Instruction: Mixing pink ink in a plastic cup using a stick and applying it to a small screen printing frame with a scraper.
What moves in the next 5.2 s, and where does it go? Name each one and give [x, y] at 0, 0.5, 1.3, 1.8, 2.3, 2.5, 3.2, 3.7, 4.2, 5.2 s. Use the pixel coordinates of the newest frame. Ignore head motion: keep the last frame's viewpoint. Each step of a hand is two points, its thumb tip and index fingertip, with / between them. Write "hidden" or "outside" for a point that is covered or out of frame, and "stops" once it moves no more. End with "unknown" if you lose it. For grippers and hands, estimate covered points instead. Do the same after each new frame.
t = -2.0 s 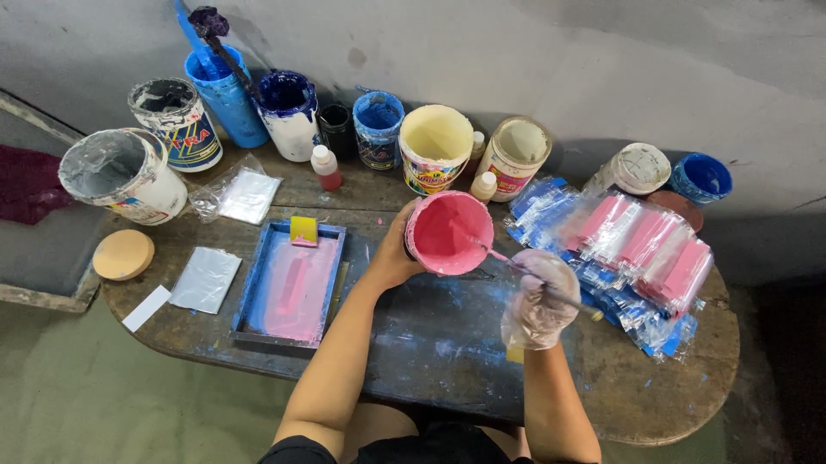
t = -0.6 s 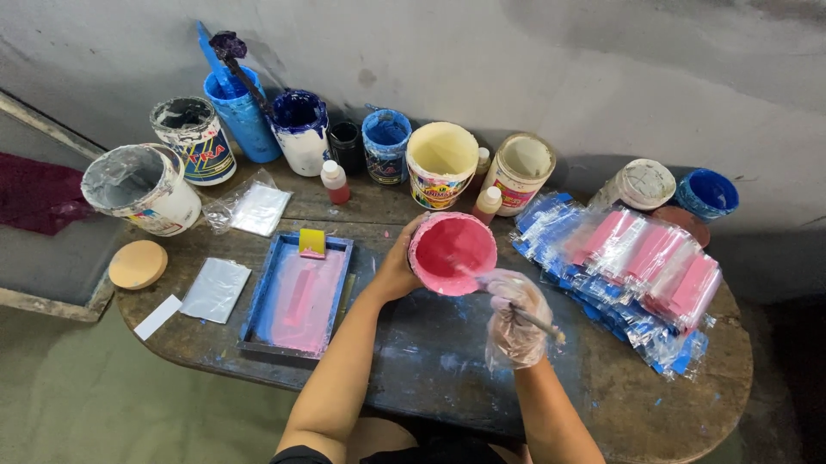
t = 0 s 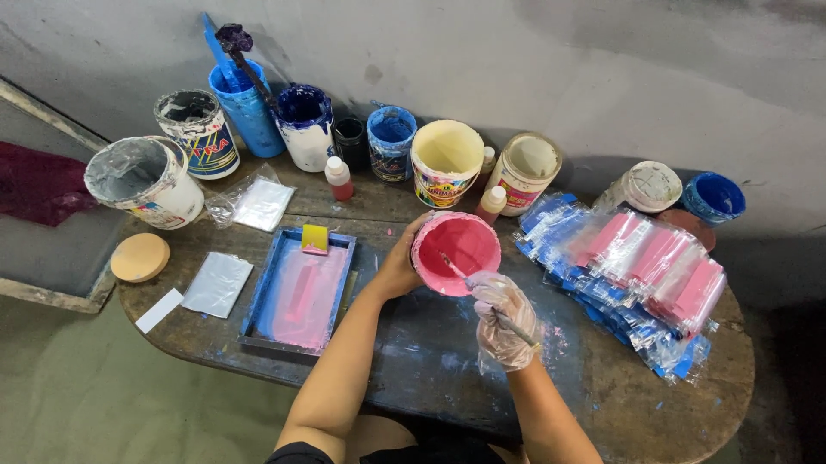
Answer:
long thin mixing stick: [490, 303] [516, 298] [500, 314] [512, 315] [506, 300] [508, 311] [513, 298] [510, 309] [491, 294] [494, 290]
right hand: [477, 294]/[470, 292] [498, 292]/[496, 282] [484, 312]/[479, 301] [493, 310]/[487, 298] [500, 303]/[497, 297] [506, 305]/[499, 307] [504, 290]/[500, 285] [494, 294]/[487, 304] [486, 300]/[485, 294] [485, 289]/[487, 284]

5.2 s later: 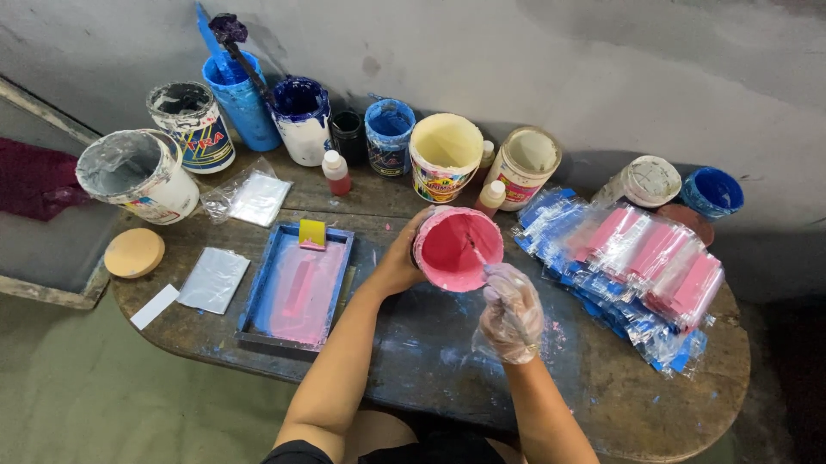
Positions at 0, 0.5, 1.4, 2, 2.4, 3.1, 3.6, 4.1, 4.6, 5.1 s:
long thin mixing stick: [494, 284] [530, 282] [519, 290] [510, 299] [513, 299] [501, 301] [502, 301] [503, 306] [503, 293] [533, 306]
right hand: [485, 283]/[487, 278] [535, 274]/[521, 285] [504, 274]/[495, 281] [497, 283]/[492, 281] [500, 289]/[493, 299] [487, 289]/[480, 284] [496, 287]/[488, 293] [493, 294]/[487, 299] [499, 300]/[500, 296] [526, 290]/[521, 293]

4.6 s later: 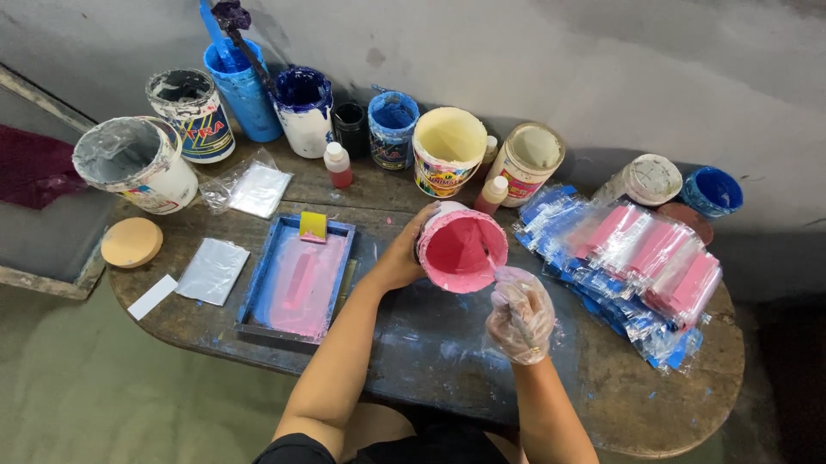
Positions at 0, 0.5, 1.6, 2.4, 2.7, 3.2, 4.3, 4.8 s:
long thin mixing stick: [505, 289] [535, 302] [536, 289] [510, 300] [509, 301] [504, 304] [483, 303] [517, 290]
right hand: [500, 295]/[501, 292] [528, 286]/[523, 289] [530, 275]/[528, 281] [496, 283]/[487, 289] [493, 281]/[491, 291] [482, 294]/[488, 295] [475, 300]/[463, 295] [508, 279]/[481, 281]

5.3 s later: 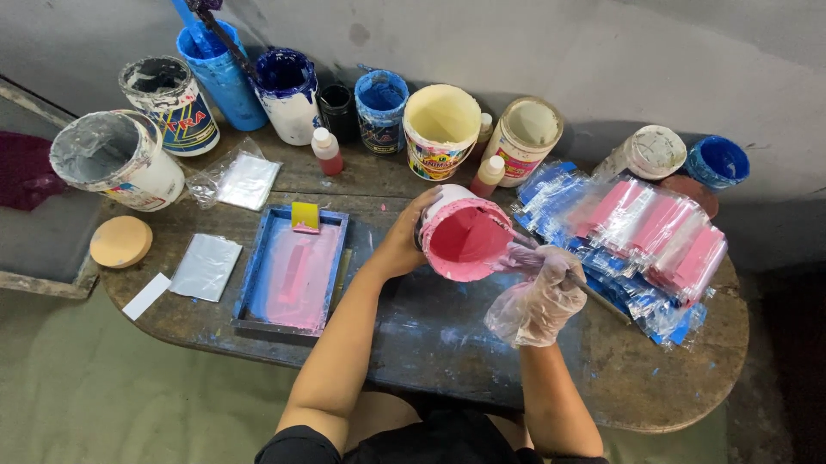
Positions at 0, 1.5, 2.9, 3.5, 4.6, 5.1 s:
long thin mixing stick: [555, 266] [487, 283] [512, 279] [535, 276] [540, 280] [513, 273]
right hand: [553, 250]/[539, 254] [477, 280]/[467, 279] [512, 282]/[493, 283] [528, 262]/[516, 276] [527, 261]/[509, 270] [512, 266]/[498, 271]

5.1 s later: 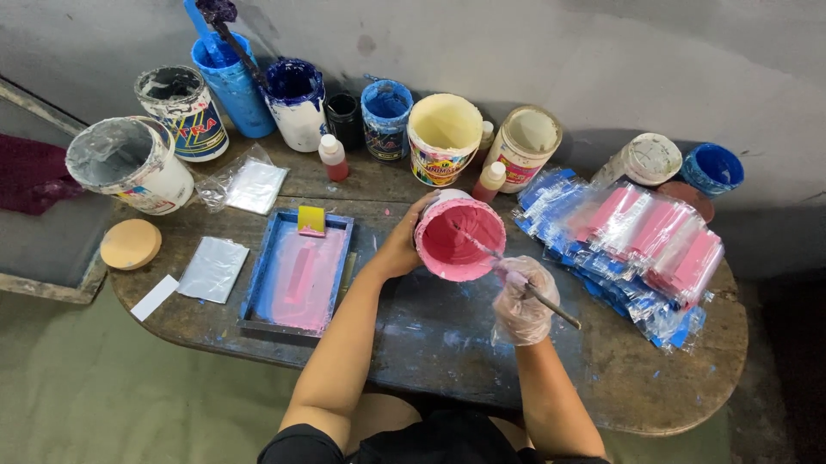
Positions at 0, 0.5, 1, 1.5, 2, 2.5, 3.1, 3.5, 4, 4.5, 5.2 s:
long thin mixing stick: [514, 276] [515, 279] [495, 295] [511, 290] [519, 289] [515, 282] [522, 275] [523, 272] [531, 281] [533, 281] [524, 293]
right hand: [513, 268]/[499, 273] [513, 273]/[501, 271] [485, 294]/[482, 298] [505, 287]/[497, 286] [508, 283]/[495, 285] [506, 275]/[492, 284] [512, 260]/[494, 275] [522, 267]/[501, 265] [514, 272]/[513, 286] [537, 262]/[525, 288] [516, 290]/[506, 288]

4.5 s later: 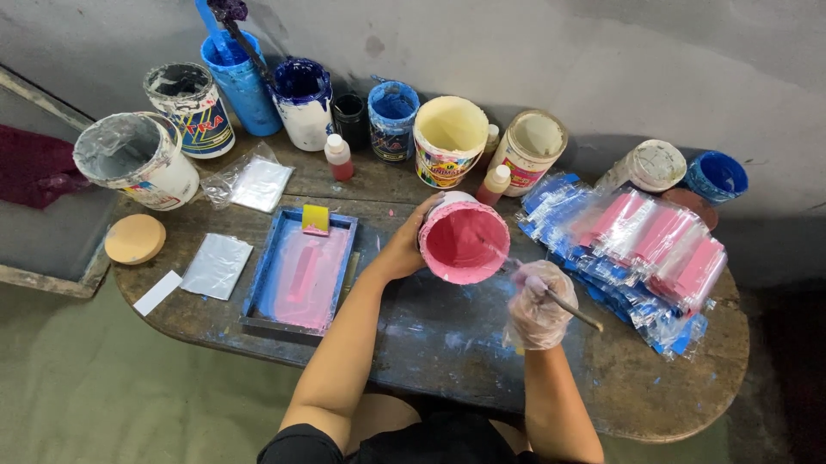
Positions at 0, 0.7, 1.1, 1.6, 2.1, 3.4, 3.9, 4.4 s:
long thin mixing stick: [537, 282] [527, 295] [503, 292] [511, 293] [515, 288] [516, 299] [509, 286] [519, 293]
right hand: [542, 264]/[529, 289] [519, 292]/[509, 290] [491, 286]/[477, 284] [492, 283]/[482, 280] [510, 283]/[503, 284] [514, 290]/[500, 287] [507, 283]/[495, 269] [518, 276]/[509, 279]

